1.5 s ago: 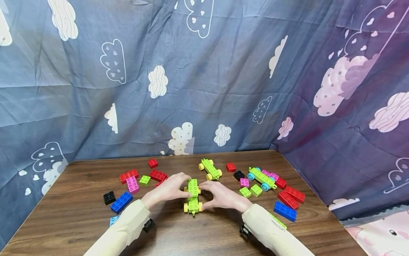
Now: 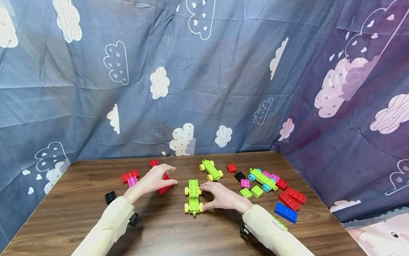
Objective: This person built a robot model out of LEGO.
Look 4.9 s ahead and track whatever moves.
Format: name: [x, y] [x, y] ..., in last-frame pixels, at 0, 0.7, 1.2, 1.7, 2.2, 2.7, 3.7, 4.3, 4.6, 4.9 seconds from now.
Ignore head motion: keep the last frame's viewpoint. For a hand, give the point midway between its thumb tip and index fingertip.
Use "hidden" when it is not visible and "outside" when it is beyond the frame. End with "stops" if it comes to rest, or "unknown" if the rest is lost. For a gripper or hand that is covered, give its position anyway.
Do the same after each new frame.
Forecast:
small red square brick: [154, 163] [154, 163] [155, 163] [155, 164] [158, 161] [163, 163] [183, 172] [192, 176] stops
left hand: [182, 175] [163, 162] [160, 163] [160, 165] [164, 161] [169, 163] [189, 172] [198, 176] stops

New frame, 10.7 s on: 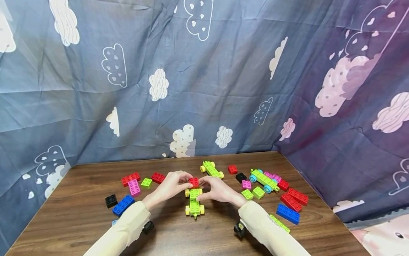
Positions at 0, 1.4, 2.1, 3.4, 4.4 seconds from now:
lime green car base with yellow wheels and a green brick on top: [194, 201] [194, 199] [189, 192] [189, 190] [189, 189]
small red square brick: [194, 182] [193, 181] [191, 174] stops
lime green car base with yellow wheels: [212, 170] [211, 171] [214, 176] [217, 183] [219, 190]
left hand: [199, 183] [199, 180] [196, 173] [197, 178] [196, 177]
right hand: [203, 191] [220, 175] [223, 184] [225, 181] [228, 190]

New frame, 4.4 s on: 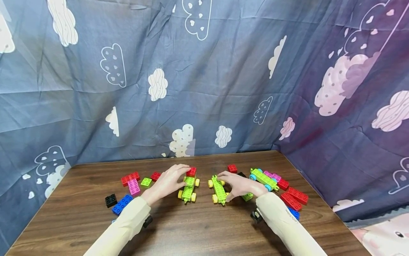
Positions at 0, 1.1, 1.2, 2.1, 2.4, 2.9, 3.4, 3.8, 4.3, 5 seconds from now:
lime green car base with yellow wheels and a green brick on top: [189, 188] [191, 184] [191, 183] [192, 179] stops
small red square brick: [191, 172] [192, 168] [192, 167] [192, 163] stops
lime green car base with yellow wheels: [219, 190] [217, 201] [216, 202] [211, 209] [211, 209] [206, 210] [201, 212] [197, 212] [195, 212] [193, 213]
left hand: [196, 176] [197, 173] [197, 172] [196, 168] [196, 172] [201, 199] [199, 209] [198, 212] [196, 213] [195, 212]
right hand: [227, 189] [225, 200] [224, 201] [221, 208] [221, 208] [216, 209] [210, 210] [207, 212] [204, 212] [202, 212]

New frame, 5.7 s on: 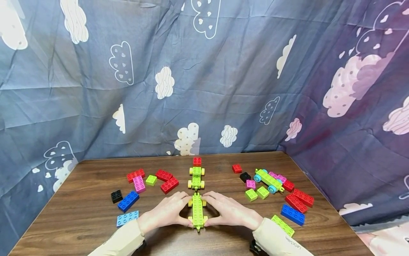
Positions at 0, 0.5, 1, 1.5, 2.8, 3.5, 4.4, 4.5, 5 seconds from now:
small pink square brick: [251, 184] [251, 184] [251, 184] [250, 184] [251, 182] [232, 183] [208, 192] [206, 193] [202, 198]
right hand: [208, 211] [230, 189] [256, 180] [258, 184] [258, 182] [240, 182] [216, 192] [214, 193] [209, 197]

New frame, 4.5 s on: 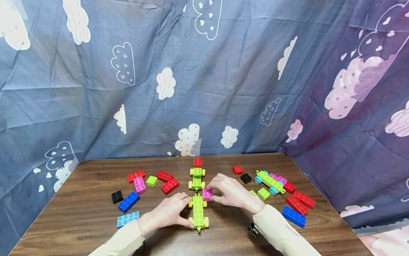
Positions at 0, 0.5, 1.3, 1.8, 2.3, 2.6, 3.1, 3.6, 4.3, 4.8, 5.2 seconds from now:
small pink square brick: [207, 194] [202, 199] [199, 202] stops
right hand: [215, 194] [210, 198] [205, 202] [204, 202] [203, 201] [204, 202] [204, 202] [204, 202] [205, 201] [208, 199] [223, 194]

